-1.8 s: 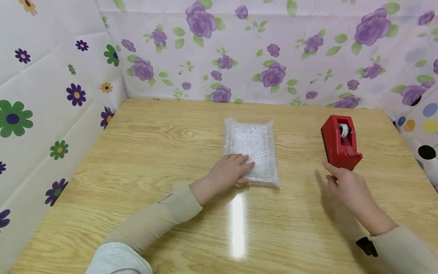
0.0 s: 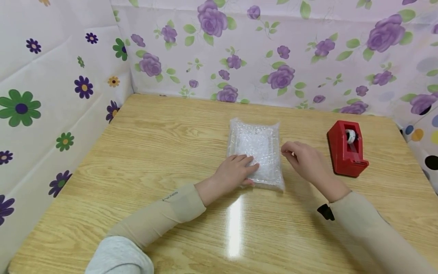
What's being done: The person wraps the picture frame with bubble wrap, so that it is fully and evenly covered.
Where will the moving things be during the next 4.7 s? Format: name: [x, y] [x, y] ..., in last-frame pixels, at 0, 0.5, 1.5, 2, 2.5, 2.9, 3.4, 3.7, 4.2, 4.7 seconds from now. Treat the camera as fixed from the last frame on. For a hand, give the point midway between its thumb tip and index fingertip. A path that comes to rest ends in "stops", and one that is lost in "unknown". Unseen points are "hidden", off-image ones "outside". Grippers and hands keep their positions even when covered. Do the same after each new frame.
strip of clear adhesive tape: [282, 155] [272, 151] [247, 149] [243, 149] [240, 148] stops
right hand: [279, 153] [268, 149] [244, 144] [240, 145] [237, 147] stops

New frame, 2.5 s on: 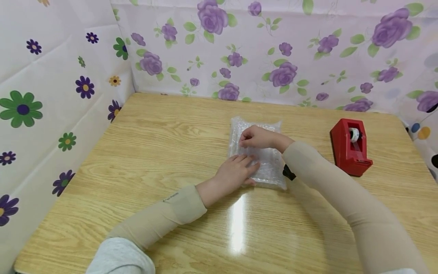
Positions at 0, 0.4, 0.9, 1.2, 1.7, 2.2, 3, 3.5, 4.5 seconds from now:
left hand: [254, 174] [254, 173] [254, 173] [254, 174] [254, 174] [254, 173] [255, 173] [255, 173] [248, 167]
right hand: [238, 146] [238, 147] [238, 147] [237, 148] [238, 146] [240, 148] [247, 149] [251, 152] [251, 160]

